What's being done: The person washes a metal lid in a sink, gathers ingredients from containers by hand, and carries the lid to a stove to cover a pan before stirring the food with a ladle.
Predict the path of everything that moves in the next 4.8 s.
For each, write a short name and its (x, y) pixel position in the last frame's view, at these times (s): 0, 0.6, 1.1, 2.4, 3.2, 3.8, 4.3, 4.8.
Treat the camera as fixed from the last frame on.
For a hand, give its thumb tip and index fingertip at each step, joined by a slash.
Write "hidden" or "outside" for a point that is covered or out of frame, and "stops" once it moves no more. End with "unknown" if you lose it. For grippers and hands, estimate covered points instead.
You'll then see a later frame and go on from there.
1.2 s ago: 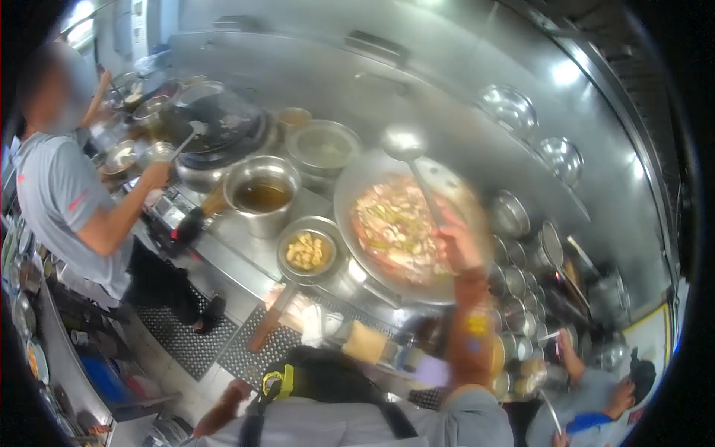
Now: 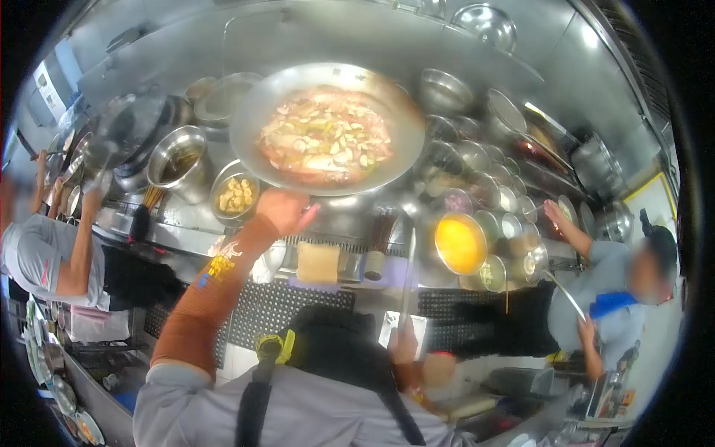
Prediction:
large metal wok with food: (327, 130) (314, 140) (333, 124) (330, 122) (324, 120) (310, 122) (308, 127) (299, 126)
long-handled metal ladle: (411, 255) (396, 261) (396, 255) (397, 256) (399, 256) (397, 250) (400, 250) (407, 184)
left hand: (315, 209)/(300, 206) (328, 214)/(314, 207) (332, 205)/(317, 204) (331, 205)/(318, 204) (331, 205)/(317, 202) (321, 206)/(314, 200) (320, 191)/(316, 188) (301, 261)/(303, 247)
right hand: (397, 330)/(409, 314) (359, 317)/(361, 315) (354, 293)/(360, 289) (363, 285)/(368, 283) (360, 290)/(360, 292) (367, 298)/(371, 298) (397, 320)/(409, 307) (415, 291)/(421, 277)

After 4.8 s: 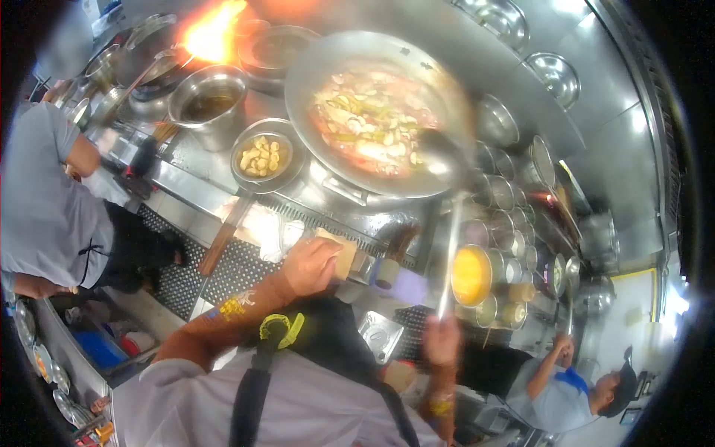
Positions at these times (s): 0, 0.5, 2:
long-handled metal ladle: (456, 212) (416, 196) (420, 188)
left hand: (333, 260)/(341, 248) (353, 211)/(354, 201) (367, 203)/(360, 199)
right hand: (432, 318)/(439, 304) (467, 287)/(471, 265) (459, 260)/(462, 237)

